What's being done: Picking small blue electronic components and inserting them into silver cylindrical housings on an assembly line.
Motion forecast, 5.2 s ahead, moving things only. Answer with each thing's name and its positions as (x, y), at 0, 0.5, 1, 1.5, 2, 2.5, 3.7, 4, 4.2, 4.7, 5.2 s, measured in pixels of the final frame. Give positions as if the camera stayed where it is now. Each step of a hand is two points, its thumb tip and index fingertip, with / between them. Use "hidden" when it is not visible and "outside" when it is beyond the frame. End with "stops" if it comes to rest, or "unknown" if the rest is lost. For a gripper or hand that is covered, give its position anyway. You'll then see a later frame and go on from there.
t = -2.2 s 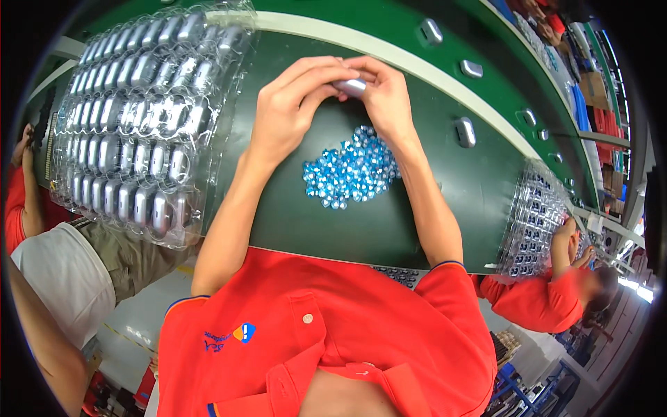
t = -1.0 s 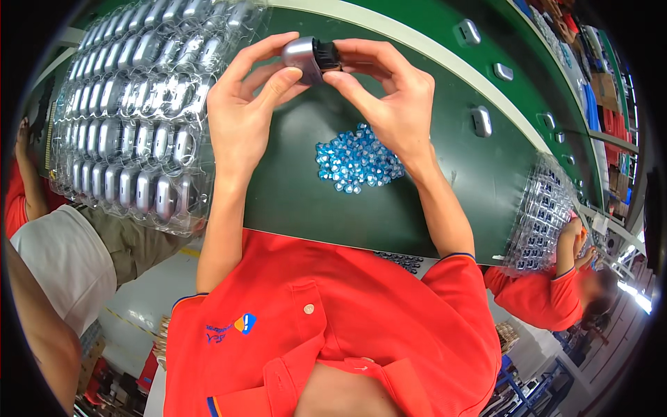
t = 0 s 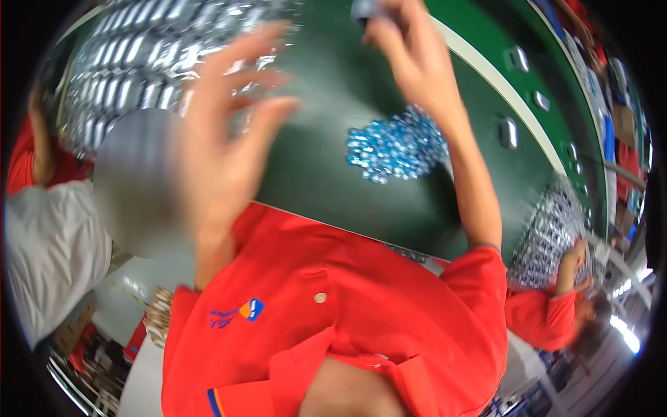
silver housing: (364, 10) hidden hidden hidden hidden (540, 102) stops
silver housing: hidden (183, 150) (334, 72) (351, 67) (362, 84) (350, 76) (326, 55) (332, 57) (337, 75) (366, 100) outside
black plastic insert: hidden hidden hidden hidden hidden outside (360, 56) (362, 58) (365, 78) hidden hidden
left hand: (280, 91)/(272, 43) (173, 162)/(161, 126) (323, 83)/(328, 45) (346, 79)/(349, 49) (353, 89)/(366, 68) (334, 84)/(346, 55) (319, 71)/(313, 34) (325, 72)/(323, 33) (328, 92)/(332, 51) (342, 123)/(355, 73) (174, 39)/(165, 10)
right hand: (375, 23)/(368, 7) (447, 58)/(445, 49) (429, 109)/(431, 102) (396, 80)/(394, 72) (373, 77)/(373, 72) (389, 43)/(380, 42) (363, 77)/(371, 43) (363, 82)/(368, 50) (373, 94)/(361, 49) (373, 116)/(331, 82) outside

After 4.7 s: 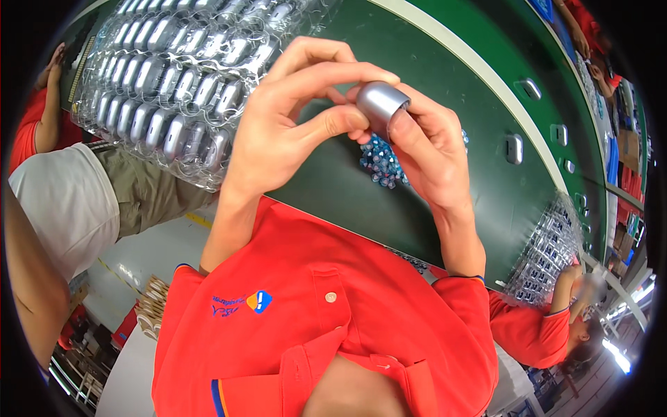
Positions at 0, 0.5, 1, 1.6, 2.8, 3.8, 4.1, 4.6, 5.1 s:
silver housing: (381, 106) (471, 7) (548, 109) stops
silver housing: hidden hidden hidden (371, 73) (354, 70) (358, 85) (359, 85) (365, 82) (400, 40)
small blue component: hidden hidden hidden (392, 76) (367, 78) hidden hidden hidden hidden
left hand: (358, 126)/(374, 80) (199, 31)/(192, 2) (149, 31)/(142, 16) (365, 85)/(367, 53) (346, 77)/(347, 46) (347, 95)/(355, 71) (349, 94)/(356, 70) (356, 94)/(363, 68) (389, 53)/(391, 28)
right hand: (391, 120)/(350, 86) (463, 9)/outside (441, 90)/(443, 75) (402, 77)/(397, 70) (489, 102)/(493, 89) unknown

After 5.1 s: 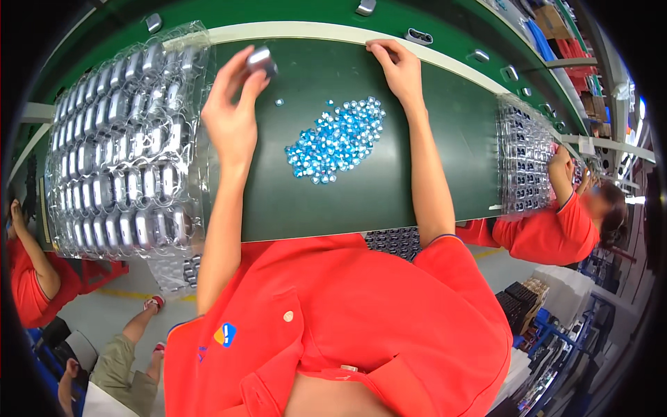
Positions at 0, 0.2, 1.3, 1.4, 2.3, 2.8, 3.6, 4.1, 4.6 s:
silver housing: (262, 62) (261, 20) (273, 43) (274, 44) (283, 28) (279, 30) (255, 60) (255, 70) (250, 72)
left hand: (259, 77)/(250, 56) (267, 31)/(258, 13) (267, 51)/(264, 33) (270, 52)/(267, 35) (280, 42)/(278, 21) (274, 37)/(272, 17) (252, 68)/(244, 40) (253, 80)/(246, 46) (239, 80)/(231, 51)
right hand: (373, 46)/(370, 42) (353, 49)/(355, 38) (353, 48)/(358, 40) (352, 47)/(357, 40) (353, 44)/(359, 35) (355, 45)/(361, 34) (342, 35)/(337, 22) (288, 95)/(284, 74) (281, 99)/(281, 82)

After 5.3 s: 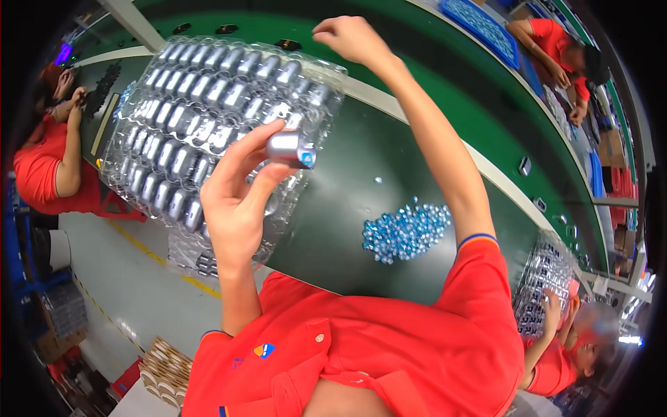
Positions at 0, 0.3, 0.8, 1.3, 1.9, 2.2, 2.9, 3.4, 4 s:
silver housing: (290, 149) (218, 149) (250, 139) (263, 157) (298, 162) (349, 74) (383, 78) (413, 83) (413, 83)
black plastic insert: (288, 44) (296, 38) (288, 114) (283, 152) hidden hidden hidden hidden hidden
small blue component: (307, 158) (251, 158) (282, 137) hidden hidden hidden hidden hidden hidden
small blue component: (377, 179) (377, 179) (377, 179) (377, 179) (377, 179) (377, 179) (351, 126) (327, 81) hidden
left hand: (286, 164)/(279, 125) (230, 166)/(220, 136) (257, 145)/(245, 112) (268, 157)/(259, 121) (302, 171)/(308, 130) (276, 102)/(281, 73) (263, 56)/(257, 39) (302, 90)/(312, 64) (289, 92)/(302, 71)
right hand: (318, 38)/(317, 33) (295, 46)/(294, 31) (323, 117)/(319, 76) (303, 159)/(296, 120) (325, 158)/(283, 151) (345, 84)/(347, 72) (379, 181)/(377, 169) (335, 83)/(333, 78) (312, 81)/(306, 75)

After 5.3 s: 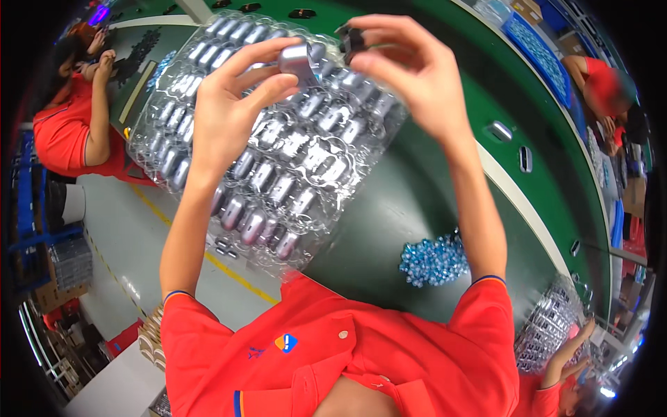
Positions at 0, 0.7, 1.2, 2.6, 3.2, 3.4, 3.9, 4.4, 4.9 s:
silver housing: (298, 64) (360, 83) (388, 108) (498, 122) stops
silver housing: hidden hidden hidden (388, 98) (378, 101) (373, 101) (370, 105) (388, 95) (337, 71)
black plastic insert: (351, 43) (369, 81) (387, 97) hidden hidden hidden hidden hidden hidden
black plastic insert: (301, 14) (301, 14) (301, 14) (301, 14) (301, 14) (301, 14) (301, 14) (368, 37) (393, 50)
left hand: (293, 78)/(295, 45) (347, 99)/(352, 61) (370, 109)/(385, 71) (388, 100)/(394, 71) (377, 86)/(380, 80) (378, 86)/(376, 81) (380, 96)/(370, 89) (387, 122)/(390, 91) (339, 97)/(342, 69)
right hand: (361, 60)/(359, 30) (382, 94)/(380, 69) (392, 105)/(359, 104) (448, 183)/(447, 177) (406, 87)/(403, 75) (402, 85)/(402, 73) (388, 87)/(388, 76) (395, 86)/(387, 76) (393, 40)/(406, 41)

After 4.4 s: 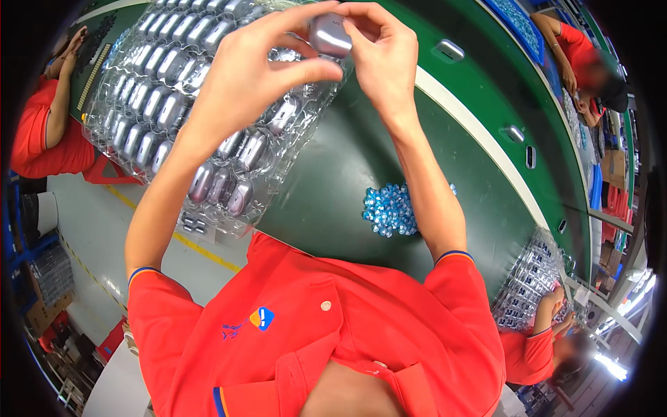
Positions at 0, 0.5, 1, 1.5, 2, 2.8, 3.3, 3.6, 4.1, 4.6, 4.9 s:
silver housing: (330, 35) (273, 16) (292, 32) (329, 52) (347, 85) hidden hidden (472, 87) stops
silver housing: hidden hidden hidden hidden hidden outside outside (289, 95) (322, 116) (327, 92) (337, 90)
black plastic insert: outside (342, 3) (348, 32) (394, 71) (407, 106) hidden hidden hidden hidden hidden hidden
left hand: (325, 55)/(329, 27) (275, 40)/(279, 15) (295, 47)/(292, 23) (333, 72)/(330, 43) (346, 115)/(370, 75) outside outside (279, 100)/(281, 59) (315, 135)/(311, 88) (313, 101)/(331, 73) (318, 84)/(345, 67)
right hand: (336, 25)/(328, 17) outside (350, 52)/(356, 21) (365, 76)/(365, 42) (368, 96)/(322, 78) (425, 58)/(431, 44) (421, 197)/(415, 181) (418, 197)/(416, 186) (419, 168)/(419, 159) (346, 90)/(343, 78) (341, 73)/(338, 62)

